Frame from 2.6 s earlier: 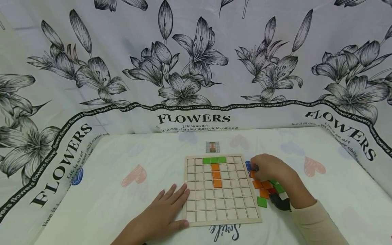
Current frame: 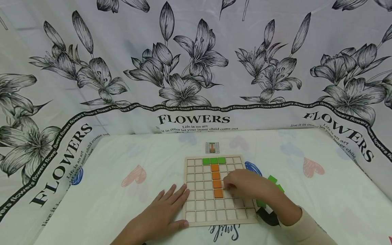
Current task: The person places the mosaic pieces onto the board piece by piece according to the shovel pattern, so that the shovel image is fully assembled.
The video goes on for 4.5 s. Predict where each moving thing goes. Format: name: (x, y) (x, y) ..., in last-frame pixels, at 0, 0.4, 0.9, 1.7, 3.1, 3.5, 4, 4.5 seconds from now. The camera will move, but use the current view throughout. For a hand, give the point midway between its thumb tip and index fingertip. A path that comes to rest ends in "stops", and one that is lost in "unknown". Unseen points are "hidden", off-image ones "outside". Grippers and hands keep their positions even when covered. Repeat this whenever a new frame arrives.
orange square tile: (256, 185) (256, 185) (254, 185) (250, 174) (221, 186) (217, 190) (209, 194) (209, 194)
right hand: (226, 193) (258, 185) (252, 189) (247, 182) (217, 191) (213, 195) (206, 200) (206, 218)

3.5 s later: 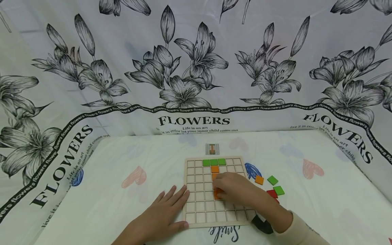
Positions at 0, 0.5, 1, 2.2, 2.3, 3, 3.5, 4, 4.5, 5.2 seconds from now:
orange square tile: (217, 191) (209, 195) stops
orange square tile: (259, 180) (259, 180) (259, 180) (258, 180) (258, 179) (254, 177) (238, 184) (228, 188) (227, 194) (228, 194)
right hand: (213, 196) (206, 201) (206, 219) (254, 181) (255, 180) (250, 181) (234, 187) (222, 193) (221, 195) (263, 194)

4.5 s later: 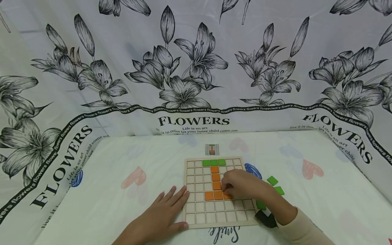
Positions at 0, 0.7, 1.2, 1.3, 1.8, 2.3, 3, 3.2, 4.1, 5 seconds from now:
orange square tile: (263, 196) (263, 196) (263, 196) (263, 196) (262, 189) (261, 184) (261, 191) (261, 192) (234, 200) (223, 206)
green square tile: (260, 205) (260, 205) (260, 205) (260, 205) (261, 200) (260, 196) stops
right hand: (221, 195) (262, 194) (257, 209) (255, 207) (253, 202) (255, 193) (254, 196) (254, 197) (226, 208) (215, 213)

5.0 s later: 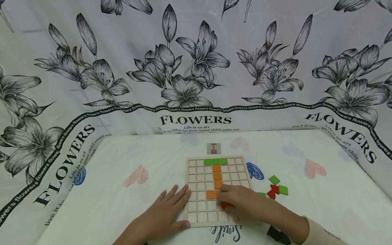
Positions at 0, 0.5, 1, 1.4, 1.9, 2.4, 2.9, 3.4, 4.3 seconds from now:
green square tile: (274, 180) (274, 180) (274, 180) (274, 179) (270, 178) (266, 179) (262, 182) (243, 188) hidden
right hand: (217, 212) (214, 211) (234, 203) (268, 183) (262, 186) (259, 185) (255, 187) (236, 195) (207, 221)

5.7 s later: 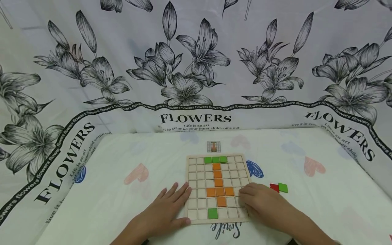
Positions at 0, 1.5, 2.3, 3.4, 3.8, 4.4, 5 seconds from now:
green square tile: (213, 214) (213, 214) (213, 214) (213, 214) (213, 214) (213, 211) (212, 201)
green square tile: hidden (255, 192) (236, 202) (230, 200) stops
right hand: (237, 207) (250, 196) (230, 206) (225, 209) (210, 241) outside (210, 235)

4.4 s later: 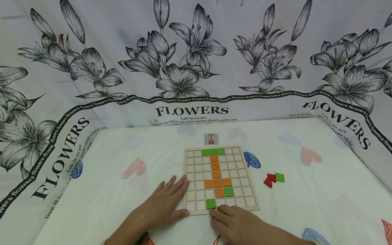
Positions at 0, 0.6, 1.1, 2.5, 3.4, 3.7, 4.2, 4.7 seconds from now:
green square tile: (211, 203) (210, 193) stops
green square tile: (280, 178) (280, 178) (280, 178) hidden (265, 176) (256, 179) (238, 189) (229, 201)
right hand: (207, 239) (208, 227) (216, 223) (267, 179) (258, 181) (252, 183) (235, 195) (224, 207)

